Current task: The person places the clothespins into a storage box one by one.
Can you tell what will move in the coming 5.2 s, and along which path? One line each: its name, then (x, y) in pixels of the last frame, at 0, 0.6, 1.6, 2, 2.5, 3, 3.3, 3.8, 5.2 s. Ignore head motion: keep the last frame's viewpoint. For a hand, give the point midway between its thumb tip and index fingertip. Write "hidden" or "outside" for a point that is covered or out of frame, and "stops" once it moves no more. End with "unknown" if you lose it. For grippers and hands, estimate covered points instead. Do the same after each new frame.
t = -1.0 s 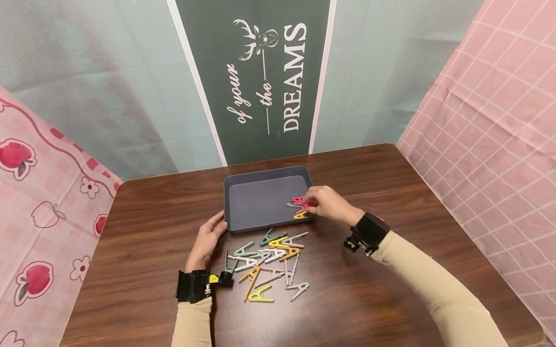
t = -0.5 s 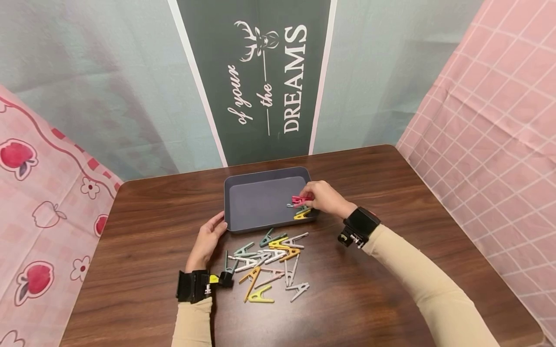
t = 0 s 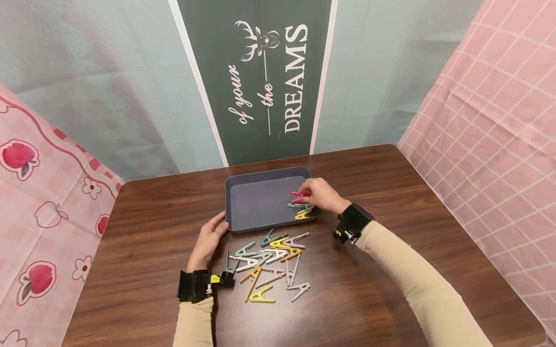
right hand: (306, 199) (304, 195) (305, 193) (305, 193) (305, 194) (305, 194) (305, 195) (302, 201) (300, 229)

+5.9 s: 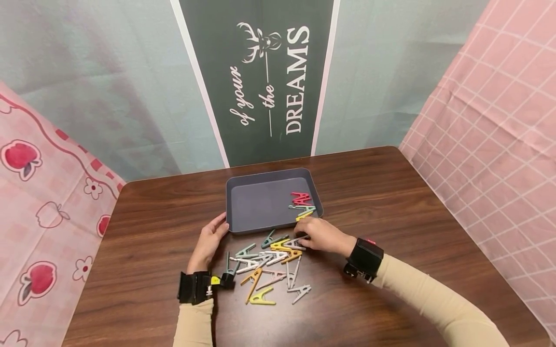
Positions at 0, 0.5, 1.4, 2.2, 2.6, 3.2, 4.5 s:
pale gray clothespin: (295, 243) (295, 243) (295, 244) (295, 243) (296, 242) (294, 235) (293, 216)
right hand: (303, 241) (302, 244) (302, 248) (306, 247) (305, 245) (305, 238) (303, 219)

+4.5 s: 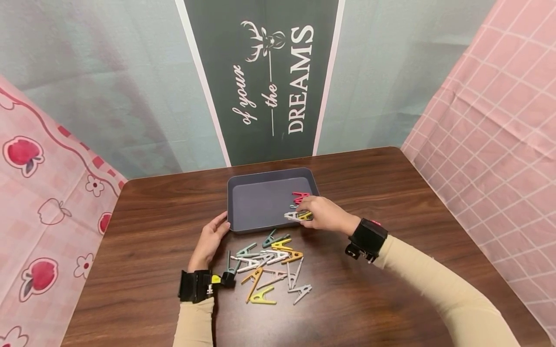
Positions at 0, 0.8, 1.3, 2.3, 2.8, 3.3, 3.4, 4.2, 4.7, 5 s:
pale gray clothespin: (295, 216) (295, 205) (295, 200) (296, 192) stops
right hand: (304, 219) (305, 208) (305, 203) (307, 195) (306, 189) stops

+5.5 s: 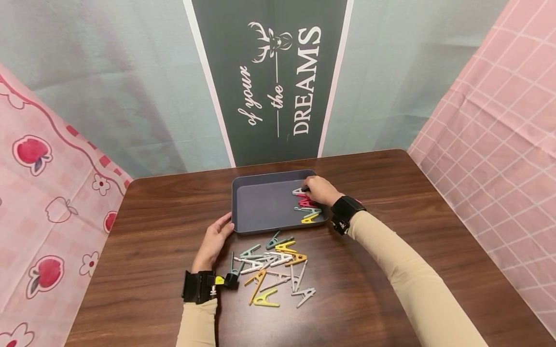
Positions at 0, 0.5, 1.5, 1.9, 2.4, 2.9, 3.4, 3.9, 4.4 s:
right hand: (310, 191) (310, 190) (308, 202) (308, 210) (306, 220) (304, 231) (302, 244) (298, 258) (298, 261)

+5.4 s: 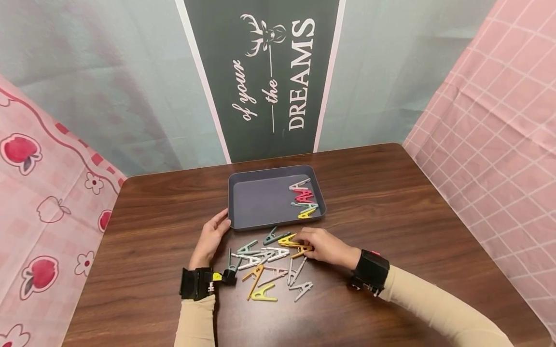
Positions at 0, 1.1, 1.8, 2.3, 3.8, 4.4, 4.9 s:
orange clothespin: (301, 248) (299, 239) (294, 227) (294, 220) (290, 202) (288, 194) (287, 188)
right hand: (303, 251) (306, 242) (303, 230) (303, 224) (299, 205) (297, 197) (297, 190)

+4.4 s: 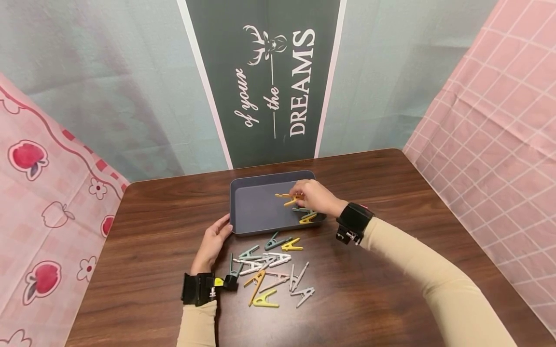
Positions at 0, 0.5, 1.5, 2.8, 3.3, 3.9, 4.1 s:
orange clothespin: (289, 199) (288, 193) (290, 184) stops
right hand: (299, 201) (298, 195) (298, 185) (303, 183) (304, 183) (301, 188) (301, 190)

